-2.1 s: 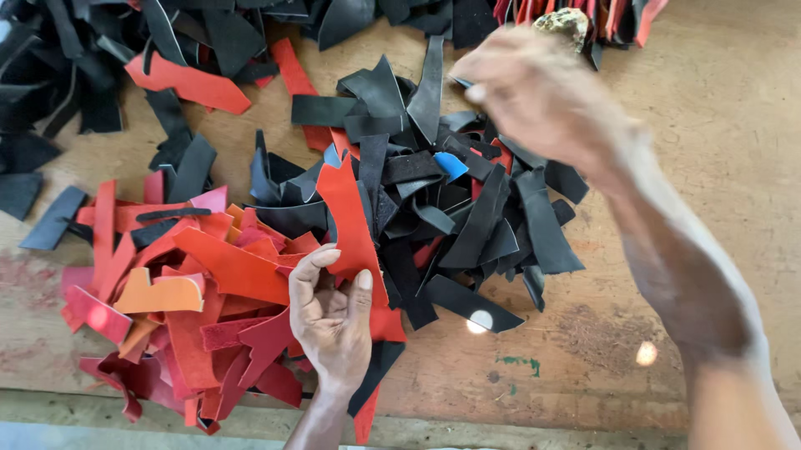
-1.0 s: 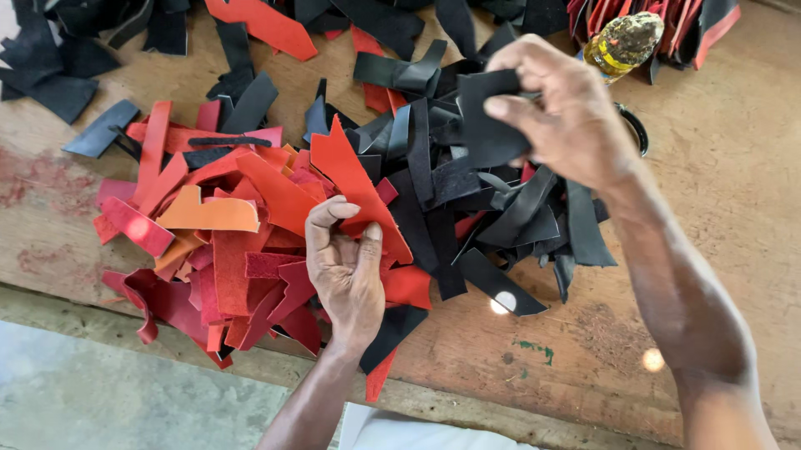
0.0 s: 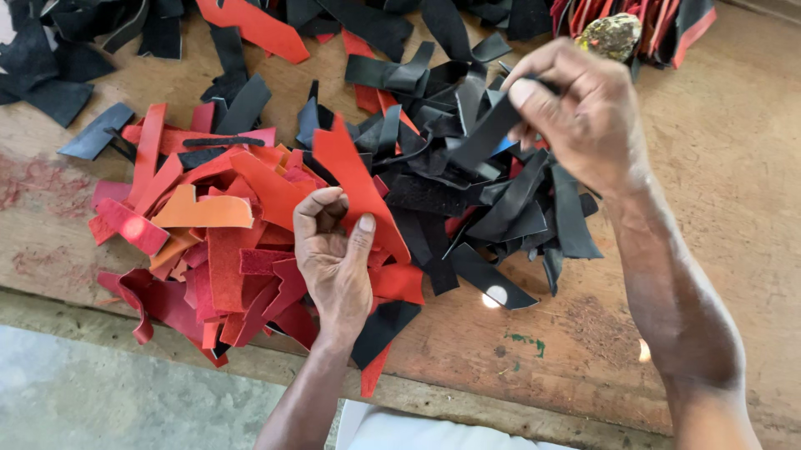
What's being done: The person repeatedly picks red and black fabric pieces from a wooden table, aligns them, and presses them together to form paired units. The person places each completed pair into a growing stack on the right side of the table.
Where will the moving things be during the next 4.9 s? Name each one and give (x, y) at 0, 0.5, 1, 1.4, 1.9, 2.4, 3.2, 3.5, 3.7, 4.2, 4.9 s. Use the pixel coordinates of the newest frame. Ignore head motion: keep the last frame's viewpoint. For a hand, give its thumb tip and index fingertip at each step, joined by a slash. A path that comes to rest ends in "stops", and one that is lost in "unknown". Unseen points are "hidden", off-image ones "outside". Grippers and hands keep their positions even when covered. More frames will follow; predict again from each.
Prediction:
notched red leather piece: (357, 183) (410, 206) (383, 195) (347, 202) (352, 199) (411, 209) (416, 191) (385, 179) (424, 196) (449, 219) (367, 184)
slant-ended black leather strip: (491, 278) (491, 278) (491, 278) (491, 278) (491, 278) (491, 278) (491, 278) (491, 278) (504, 286) (486, 233) hidden
narrow black leather strip: (491, 131) (494, 182) (499, 203) hidden hidden hidden hidden hidden hidden hidden hidden
rectangular black leather strip: hidden hidden hidden hidden hidden hidden (489, 178) (525, 161) stops
left hand: (372, 221)/(339, 196) (408, 224)/(398, 202) (379, 216)/(368, 188) (352, 223)/(324, 193) (356, 219)/(334, 190) (408, 232)/(396, 195) (406, 200)/(409, 174) (381, 191)/(376, 166) (424, 213)/(417, 180) (445, 232)/(444, 199) (374, 193)/(363, 173)
right hand: (516, 83)/(507, 85) (492, 170)/(491, 140) (507, 181)/(505, 169) (470, 236)/(471, 221) (491, 183)/(492, 156) (564, 166)/(569, 146) (512, 192)/(504, 179) (528, 195)/(535, 186) (498, 258)/(504, 245) (500, 205)/(520, 182) (532, 257)/(513, 239)

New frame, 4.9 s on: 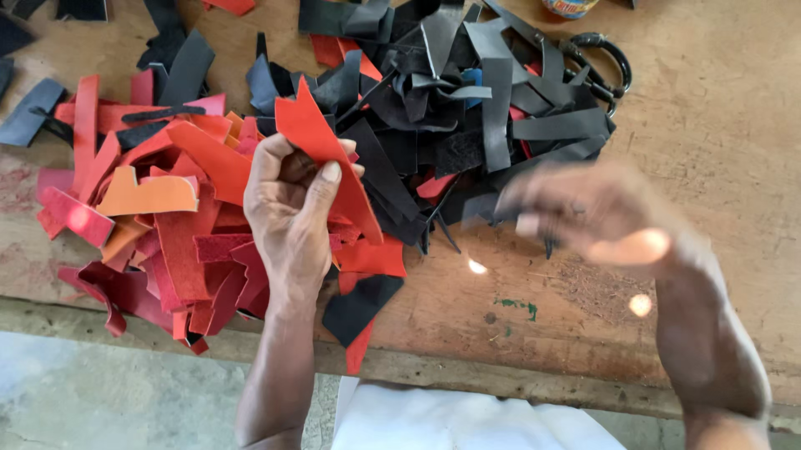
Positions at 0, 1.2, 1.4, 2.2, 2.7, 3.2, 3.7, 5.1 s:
notched red leather piece: (325, 153) (293, 153) (330, 162) (313, 154) (310, 163) (449, 194) (494, 209) (487, 196)
left hand: (334, 162)/(318, 140) (303, 156)/(279, 134) (333, 166)/(320, 147) (312, 159)/(303, 136) (295, 162)/(297, 153) (443, 194)/(440, 156) (495, 203)/(494, 190) (486, 196)/(489, 174)
right hand: (517, 220)/(496, 202) (417, 208)/(415, 182) (467, 198)/(449, 172) (438, 197)/(438, 150) (533, 270)/(516, 250) (642, 190)/(633, 168) (595, 256)/(593, 240) (596, 189)/(599, 147)

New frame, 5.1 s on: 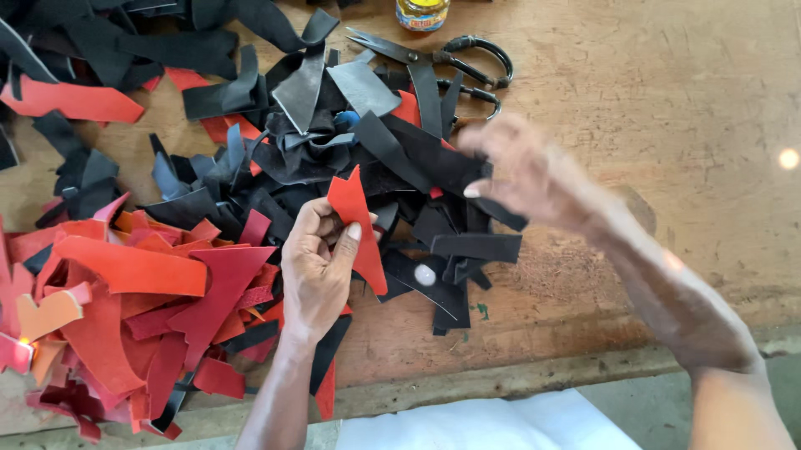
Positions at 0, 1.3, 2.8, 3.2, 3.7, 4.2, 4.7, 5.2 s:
notched red leather piece: (358, 225) (341, 220) (345, 238) (340, 230) (333, 240) (315, 222) (338, 247) (406, 270)
long tapered black leather strip: hidden hidden (454, 139) (376, 204) (345, 208) (319, 183) (414, 151) (496, 124)
left hand: (357, 225)/(354, 204) (341, 222)/(333, 201) (342, 218)/(332, 186) (311, 210)/(322, 192) (333, 217)/(329, 191) (304, 188)/(307, 180) (322, 206)/(342, 184) (431, 280)/(440, 180)
right hand: (463, 189)/(455, 149) (421, 138)/(420, 121) (465, 122)/(459, 93) (389, 196)/(376, 168) (352, 202)/(344, 178) (332, 231)/(328, 193) (403, 224)/(397, 234) (433, 265)/(413, 250)

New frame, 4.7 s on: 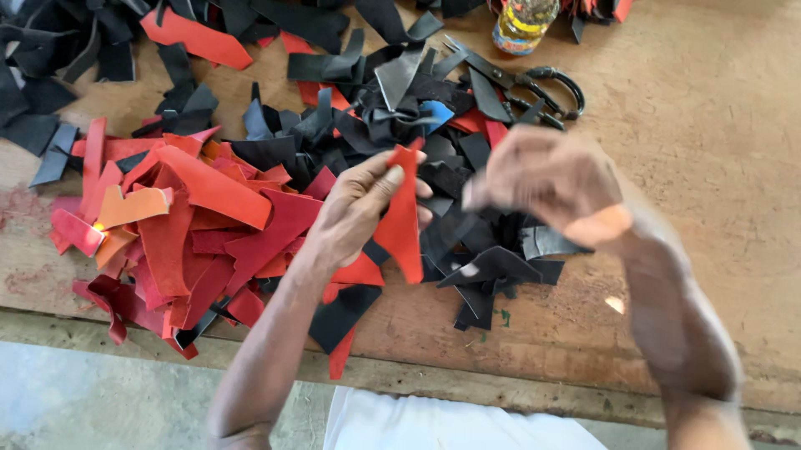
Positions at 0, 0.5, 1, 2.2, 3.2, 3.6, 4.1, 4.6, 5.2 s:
notched red leather piece: (400, 215) (468, 243) (636, 124) (664, 121) stops
long tapered black leather strip: (487, 147) (559, 143) (622, 139) (680, 143) stops
flared red leather piece: hidden hidden hidden (359, 277) (359, 277) (366, 254) (343, 171) (367, 197) (374, 190)
triangular black leather piece: hidden hidden hidden hidden hidden hidden hidden (437, 157) (477, 136)
left hand: (399, 172)/(420, 160) (483, 260)/(512, 172) (543, 233)/(564, 193) (366, 167)/(370, 160) (339, 249)/(327, 234) (346, 257)/(341, 242) (309, 168)/(295, 155) (334, 180)/(331, 174) (376, 175)/(365, 163)
right hand: (481, 195)/(475, 200) (492, 243)/(479, 223) (647, 155)/(653, 143) (453, 222)/(465, 177) (442, 222)/(440, 199) (463, 209)/(441, 192) (377, 211)/(393, 166) (459, 187)/(449, 180) (502, 169)/(508, 162)

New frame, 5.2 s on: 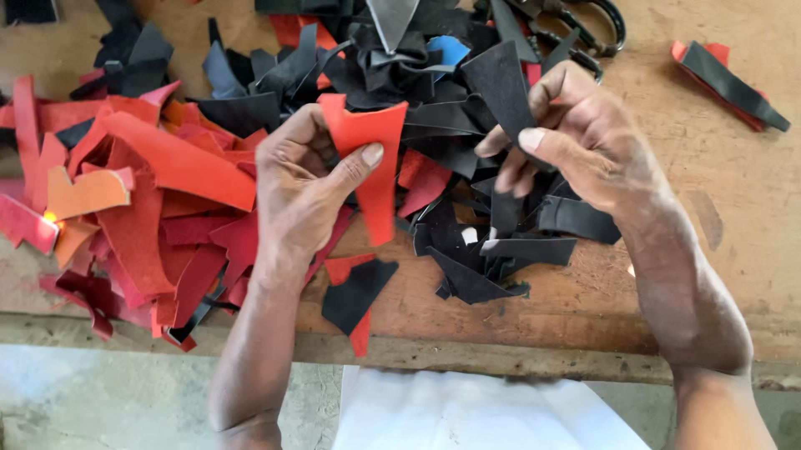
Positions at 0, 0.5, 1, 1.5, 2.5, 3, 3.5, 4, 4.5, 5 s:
flared red leather piece: (370, 156) (400, 161) (435, 165) (439, 134) (414, 135) (417, 142) (425, 143) (422, 138) (425, 137) (485, 163)
black leather wedge: hidden hidden hidden hidden hidden (521, 190) (533, 126) (471, 135) (464, 142) (502, 222)
triangular black leather piece: (503, 90) (563, 132) (518, 160) (491, 157) (461, 152) (462, 159) (465, 167) hidden hidden hidden
left hand: (376, 147)/(361, 132) (405, 166)/(403, 133) (444, 197)/(424, 109) (465, 190)/(468, 122) (454, 185)/(439, 135) (452, 190)/(442, 140) (444, 177)/(443, 137) (439, 177)/(435, 139) (449, 182)/(434, 117) (483, 173)/(489, 154)
right hand: (535, 134)/(542, 124) (581, 129)/(597, 100) (528, 164)/(537, 118) (500, 189)/(499, 138) (535, 202)/(517, 189) (533, 196)/(537, 176) (558, 167)/(555, 146) (488, 178)/(478, 154) (481, 192)/(468, 168) (547, 238)/(541, 203)

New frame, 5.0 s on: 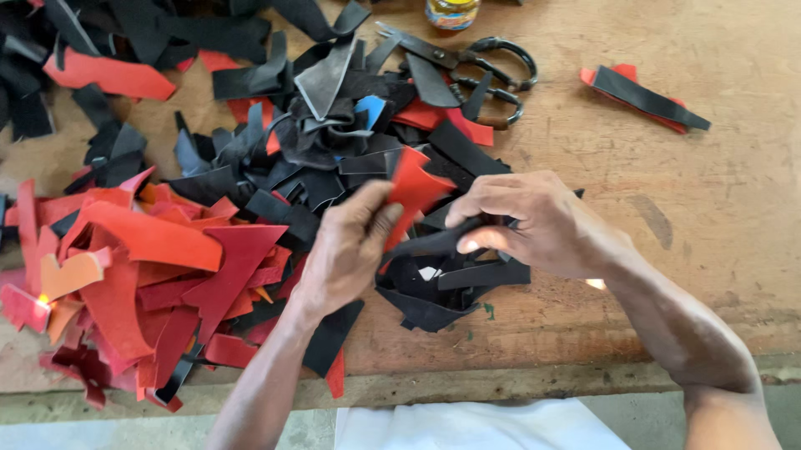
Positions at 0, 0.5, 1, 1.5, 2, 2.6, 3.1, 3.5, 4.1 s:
flared red leather piece: (411, 194) (567, 194) (646, 99) (616, 85) (650, 94) stops
black leather wedge: (432, 243) (542, 169) (622, 115) (604, 103) (636, 117) stops
crimson leather strip: hidden hidden hidden hidden hidden (389, 226) (389, 226) (429, 153) (466, 126)
left hand: (404, 203)/(409, 186) (535, 233)/(567, 187) (567, 225)/(590, 172) (502, 243)/(529, 194) (418, 222)/(424, 185) (289, 178)/(277, 164) (322, 239)/(316, 230) (320, 292)/(330, 267) (329, 336)/(328, 322)
right hand: (470, 252)/(457, 222) (555, 222)/(558, 190) (639, 132)/(674, 117) (620, 127)/(646, 83) (572, 199)/(584, 161) (466, 256)/(458, 232) (380, 252)/(347, 200) (403, 171)/(404, 158) (472, 126)/(480, 120)

